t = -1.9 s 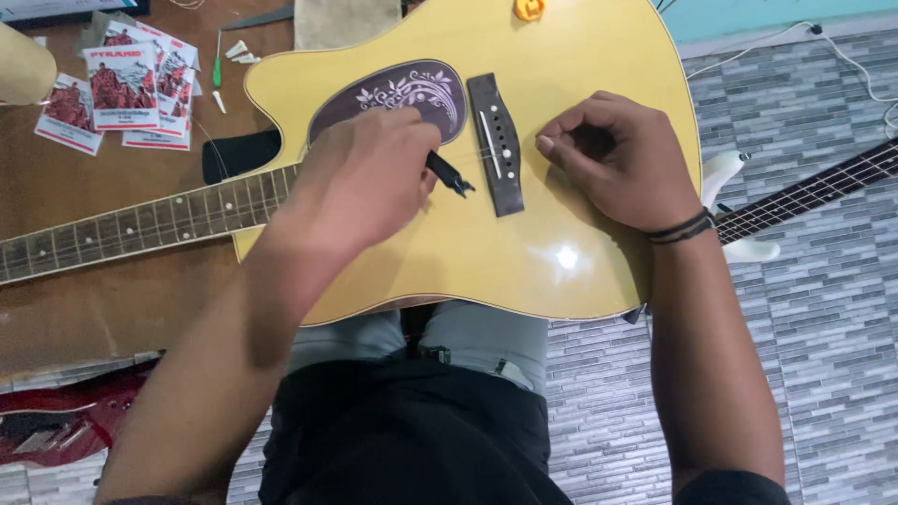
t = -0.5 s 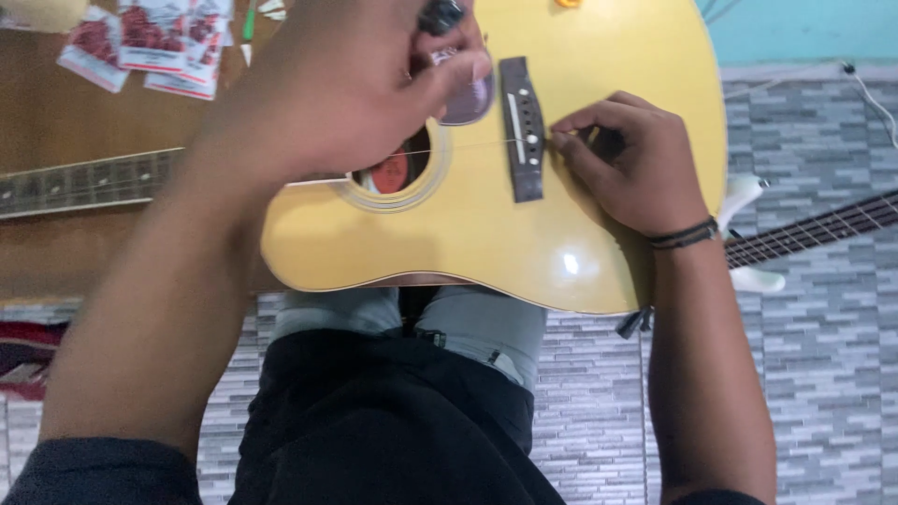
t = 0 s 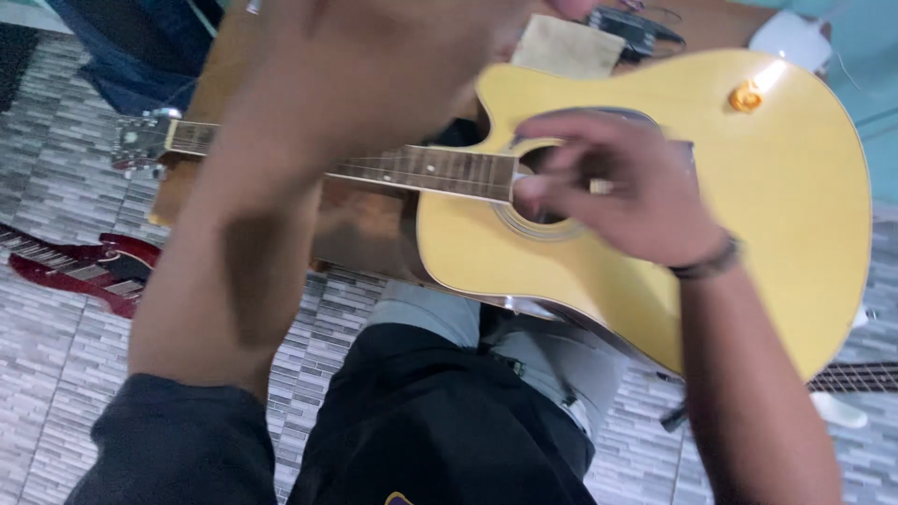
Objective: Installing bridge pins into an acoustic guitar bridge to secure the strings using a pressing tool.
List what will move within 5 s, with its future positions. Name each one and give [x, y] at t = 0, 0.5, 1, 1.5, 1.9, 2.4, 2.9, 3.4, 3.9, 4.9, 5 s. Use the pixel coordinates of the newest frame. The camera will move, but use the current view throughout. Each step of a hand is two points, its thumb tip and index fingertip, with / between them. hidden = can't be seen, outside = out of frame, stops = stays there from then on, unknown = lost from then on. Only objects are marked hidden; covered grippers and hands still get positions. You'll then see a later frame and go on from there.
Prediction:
black string winder and bridge pin tool: [494, 151] [345, 188] [225, 217] [231, 149] [216, 132] [243, 130] [551, 178] [660, 199] [671, 205] stops
right hand: [530, 192]/[532, 146] outside [401, 15]/[397, 30] outside outside [455, 3]/[457, 12] [722, 223]/[723, 227] [716, 238]/[713, 241] [714, 234]/[716, 239] [708, 236]/[708, 239] [706, 235]/[705, 230]

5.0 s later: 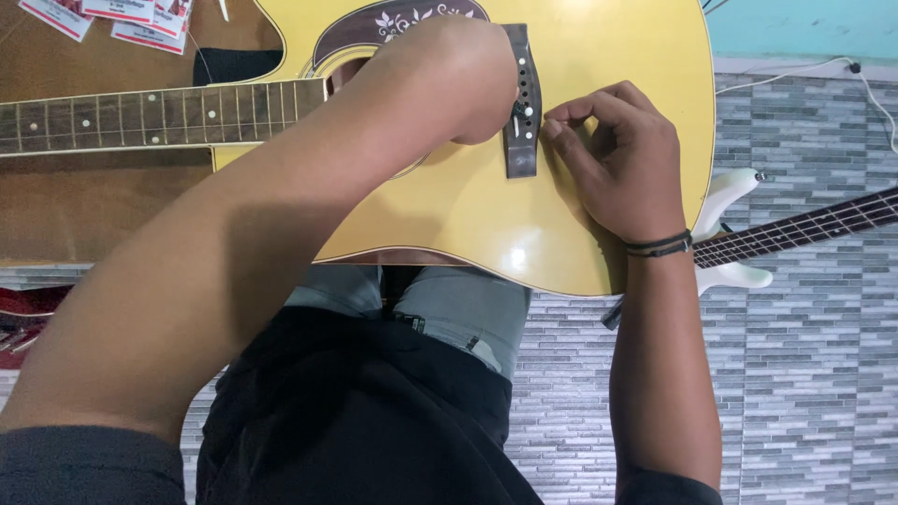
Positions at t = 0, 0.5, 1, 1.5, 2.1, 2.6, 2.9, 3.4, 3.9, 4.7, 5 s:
black string winder and bridge pin tool: [519, 109] [514, 107] [518, 104] [510, 104] [508, 96] [514, 95] [514, 95] [512, 91] [516, 94] stops
left hand: [458, 108]/[476, 121] [505, 90]/[470, 110] [467, 105]/[525, 102] [506, 84]/[459, 110] [509, 82]/[460, 114] [522, 77]/[464, 75] [524, 79]/[459, 77] [526, 85]/[471, 91] [528, 86]/[473, 86] [528, 86]/[473, 94] [523, 85]/[462, 102]
right hand: [551, 128]/[549, 123] [547, 128]/[537, 102] [556, 124]/[541, 105] [558, 124]/[541, 103] [566, 121]/[548, 112] [564, 120]/[548, 115] [563, 120]/[551, 126] [566, 120]/[555, 125] stops

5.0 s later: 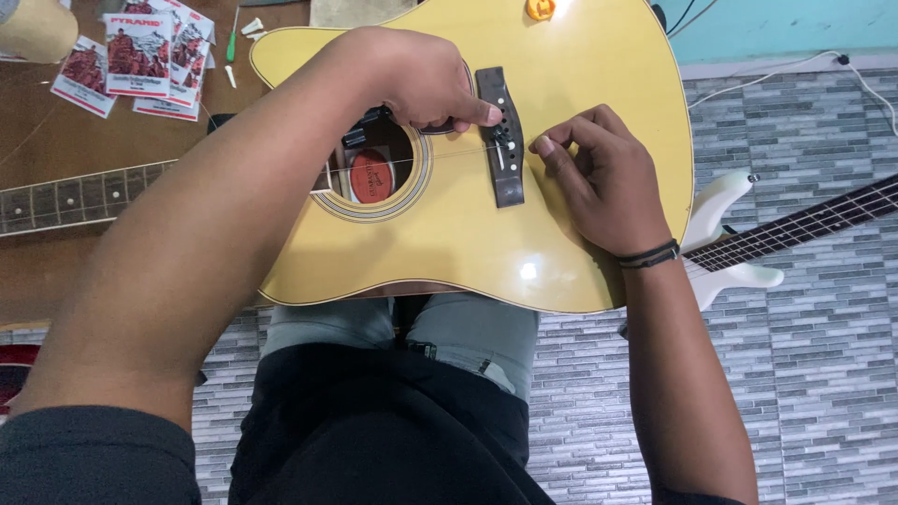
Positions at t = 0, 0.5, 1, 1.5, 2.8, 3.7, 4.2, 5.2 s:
black string winder and bridge pin tool: [494, 130] [494, 123] [494, 124] [495, 124] [457, 187] [473, 171] [493, 158] [447, 176]
left hand: [501, 116]/[446, 137] [501, 105]/[463, 120] [506, 114]/[449, 122] [506, 113]/[452, 125] [459, 149]/[462, 192] [483, 181]/[439, 207] [482, 183]/[458, 209] [491, 164]/[506, 149]
right hand: [541, 142]/[541, 151] [542, 143]/[543, 152] [540, 141]/[541, 151] [541, 139]/[543, 151] [547, 132]/[545, 148] [545, 132]/[543, 146] [544, 134]/[537, 135] [541, 166]/[513, 142]

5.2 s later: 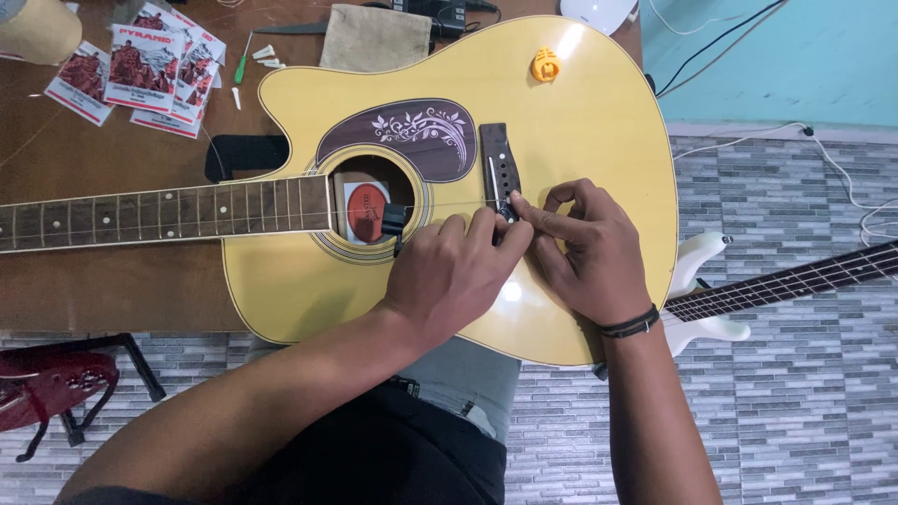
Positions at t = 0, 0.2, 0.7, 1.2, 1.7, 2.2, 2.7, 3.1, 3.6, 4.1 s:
black string winder and bridge pin tool: [449, 231] [469, 241] [468, 238] [456, 236] [462, 234] [470, 233] [461, 232] [488, 235] [485, 241] [483, 252]
left hand: [493, 224]/[508, 212] [485, 245]/[499, 226] [499, 249]/[499, 224] [492, 251]/[488, 224] [483, 243]/[487, 223] [486, 239]/[496, 226] [483, 241]/[499, 218] [489, 251]/[489, 210] [475, 272]/[472, 280] [486, 240]/[488, 294]

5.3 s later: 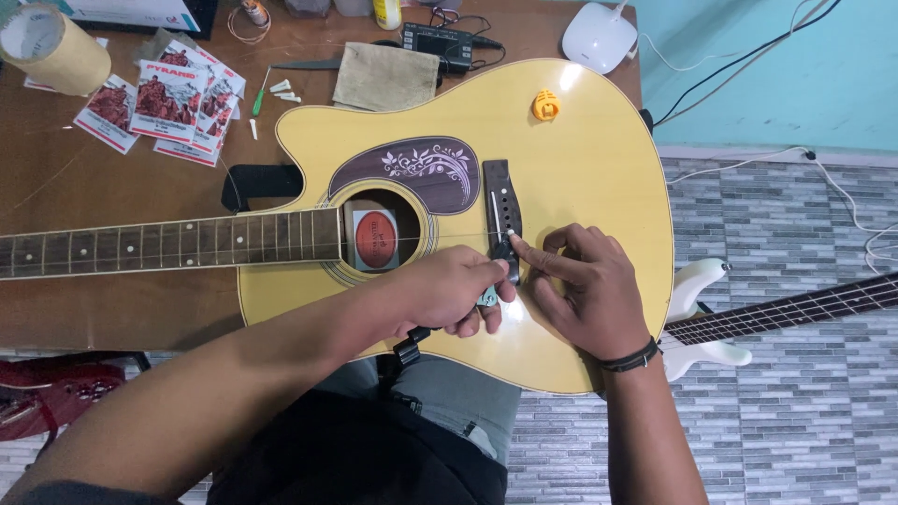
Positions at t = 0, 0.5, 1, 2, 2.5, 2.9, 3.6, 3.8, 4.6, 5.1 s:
black string winder and bridge pin tool: [484, 278] [485, 280] [482, 280] [476, 275] [484, 278] [488, 277] [487, 276] [485, 275] [471, 270] [478, 258]
left hand: [496, 260]/[508, 299] [497, 260]/[502, 311] [493, 265]/[488, 312] [493, 260]/[478, 305] [496, 259]/[495, 311] [501, 257]/[502, 310] [499, 258]/[499, 309] [500, 257]/[493, 306] [482, 253]/[465, 300] [472, 271]/[466, 289]
right hand: [536, 272]/[514, 247] [538, 271]/[514, 246] [542, 272]/[514, 245] [547, 261]/[528, 219] [548, 260]/[528, 221] [539, 264]/[519, 224] [542, 263]/[516, 226] [541, 264]/[515, 227] [549, 259]/[517, 227] [558, 260]/[522, 233]

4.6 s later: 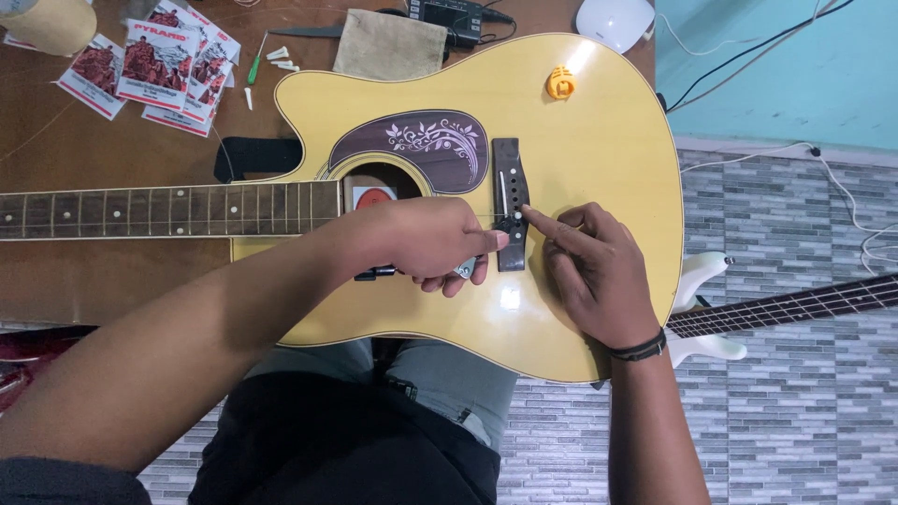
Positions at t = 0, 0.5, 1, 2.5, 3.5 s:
black string winder and bridge pin tool: [477, 252] [486, 241] [474, 252] [487, 212] [412, 238]
left hand: [490, 235]/[470, 284] [480, 253]/[472, 272] [478, 269]/[464, 250] [481, 221]/[464, 221] [414, 255]/[422, 214]
right hand: [557, 245]/[526, 210] [568, 246]/[531, 216] [569, 249]/[533, 220] [557, 247]/[524, 215] [530, 238]/[523, 204]

